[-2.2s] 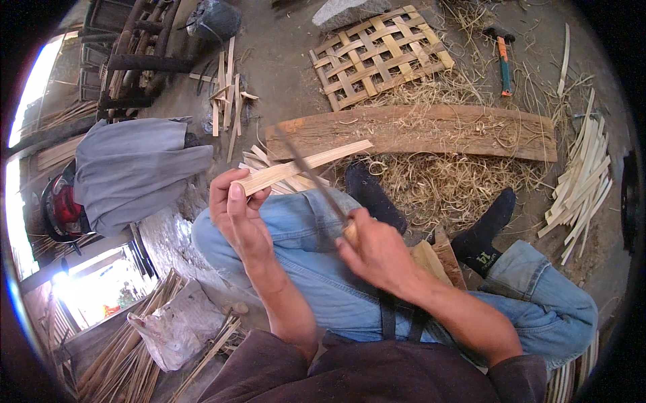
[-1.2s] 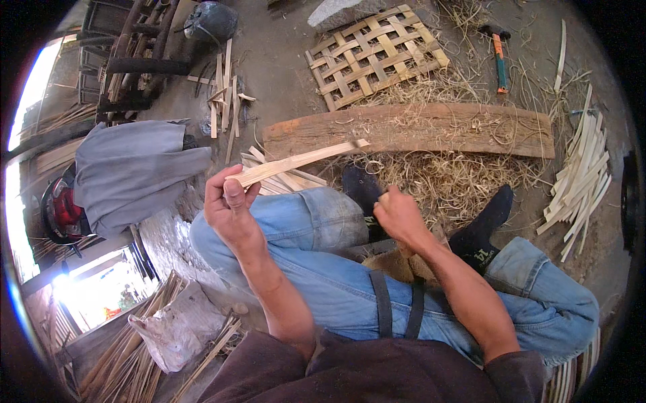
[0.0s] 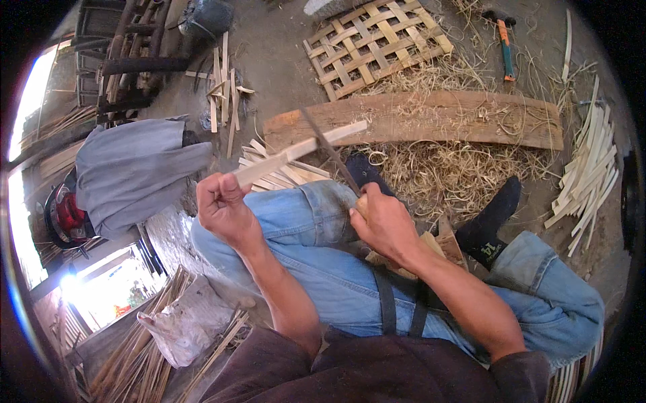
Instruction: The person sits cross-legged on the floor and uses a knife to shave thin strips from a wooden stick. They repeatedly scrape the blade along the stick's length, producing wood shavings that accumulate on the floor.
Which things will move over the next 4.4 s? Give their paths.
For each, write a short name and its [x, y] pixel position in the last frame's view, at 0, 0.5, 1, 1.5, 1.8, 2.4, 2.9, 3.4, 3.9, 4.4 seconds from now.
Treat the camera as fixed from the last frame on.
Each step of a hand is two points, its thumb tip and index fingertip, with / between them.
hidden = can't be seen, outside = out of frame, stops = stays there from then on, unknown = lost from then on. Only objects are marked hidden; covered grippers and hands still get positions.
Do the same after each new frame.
flat pale wooden stick: [297, 151] [289, 151] [293, 150] [289, 152] [289, 151] [287, 148] [385, 155] [392, 149] [411, 154] [451, 172]
long knife with wooden handle: [346, 174] [299, 192] [326, 174] [365, 167] [373, 163] [386, 162] [460, 118] [434, 124] [442, 186] [542, 128]
left hand: [226, 171]/[231, 178] [226, 172]/[239, 183] [228, 168]/[241, 178] [222, 172]/[231, 177] [220, 178]/[227, 179] [215, 172]/[224, 173] [320, 211]/[320, 192] [377, 192]/[387, 202] [387, 206]/[391, 217] [406, 227]/[408, 228]
right hand: [349, 213]/[364, 200] [327, 230]/[340, 210] [357, 209]/[363, 190] [373, 196]/[380, 179] [385, 190]/[391, 178] [396, 188]/[403, 178] [422, 126]/[429, 127] [427, 163]/[447, 142] [482, 206]/[486, 196] [516, 157]/[518, 163]

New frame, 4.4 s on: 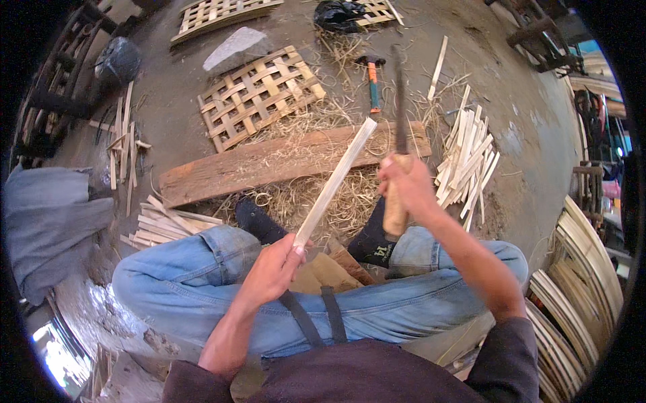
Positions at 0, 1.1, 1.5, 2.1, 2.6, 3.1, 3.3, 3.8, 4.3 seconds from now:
flat pale wooden stick: [328, 193] [315, 185] [318, 204] [326, 206] [317, 213] [311, 250] [320, 255] [308, 252] [298, 252]
long knife with wooden handle: [402, 141] [375, 147] [366, 174] [397, 135] [344, 194] [353, 193] [379, 155] [311, 276] [330, 224]
left hand: [300, 247]/[302, 248] [295, 234]/[306, 233] [298, 243]/[307, 255] [319, 226]/[332, 230] [318, 233]/[327, 236] [309, 274]/[320, 274] [318, 279]/[330, 277] [321, 264]/[324, 257] [304, 258]/[309, 267]
right hand: [382, 169]/[386, 174] [394, 180]/[394, 170] [389, 186]/[395, 178] [377, 161]/[385, 151] [372, 208]/[376, 200] [378, 205]/[385, 195] [363, 183]/[366, 180] [350, 278]/[356, 268] [364, 239]/[365, 228]

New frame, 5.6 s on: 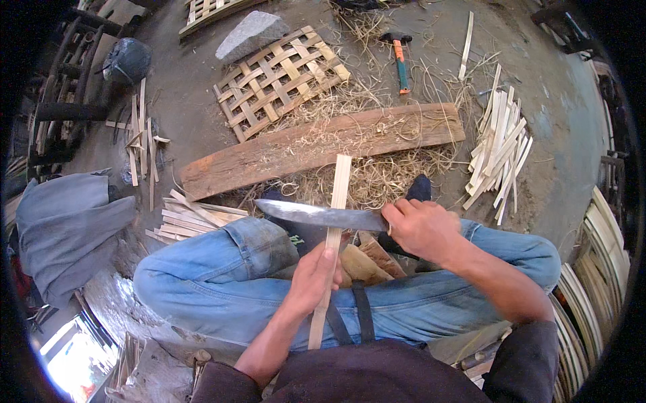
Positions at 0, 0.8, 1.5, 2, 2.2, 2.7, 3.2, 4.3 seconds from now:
flat pale wooden stick: [331, 250] [347, 256] [382, 209] [408, 219] [388, 241] [357, 243] [330, 234] [332, 247]
long knife with wooden handle: [359, 220] [396, 157] [458, 110] [463, 108] [439, 126] [387, 177] [379, 186] [344, 257]
left hand: [330, 246]/[337, 234] [342, 257]/[359, 255] [329, 259]/[350, 262] [348, 286]/[345, 287] [315, 250]/[321, 247] [335, 269]/[352, 280] [325, 252]/[340, 262] [329, 258]/[342, 253]
right hand: [399, 211]/[400, 204] [378, 194]/[384, 182] [433, 132]/[435, 130] [446, 134]/[446, 135] [422, 152]/[423, 152] [404, 214]/[420, 169] [396, 212]/[404, 205] [376, 268]/[388, 257]

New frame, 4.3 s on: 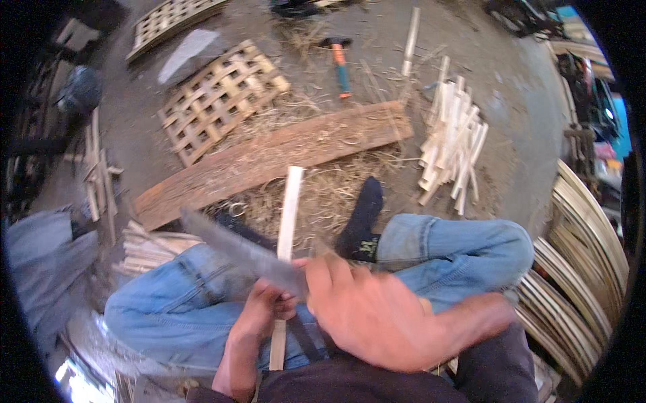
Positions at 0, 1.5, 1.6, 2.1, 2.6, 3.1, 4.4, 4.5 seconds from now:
flat pale wooden stick: [284, 264] [274, 275] [276, 278] [278, 270] [273, 276] [275, 277] [285, 281] [285, 280]
long knife with wooden handle: [288, 276] [309, 216] [309, 206] [313, 228] [312, 224] [311, 229] [327, 182] [323, 195]
left hand: [282, 276]/[295, 268] [268, 269]/[285, 251] [268, 269]/[289, 254] [275, 272]/[289, 259] [277, 273]/[274, 257] [281, 274]/[277, 257] [282, 282]/[296, 276] [284, 284]/[298, 278]
right hand: [323, 283]/[333, 270] [335, 222]/[339, 202] [334, 222]/[338, 203] [342, 232]/[348, 219] [341, 238]/[341, 229] [345, 223]/[348, 216] [346, 216]/[349, 202] [347, 216]/[350, 201]

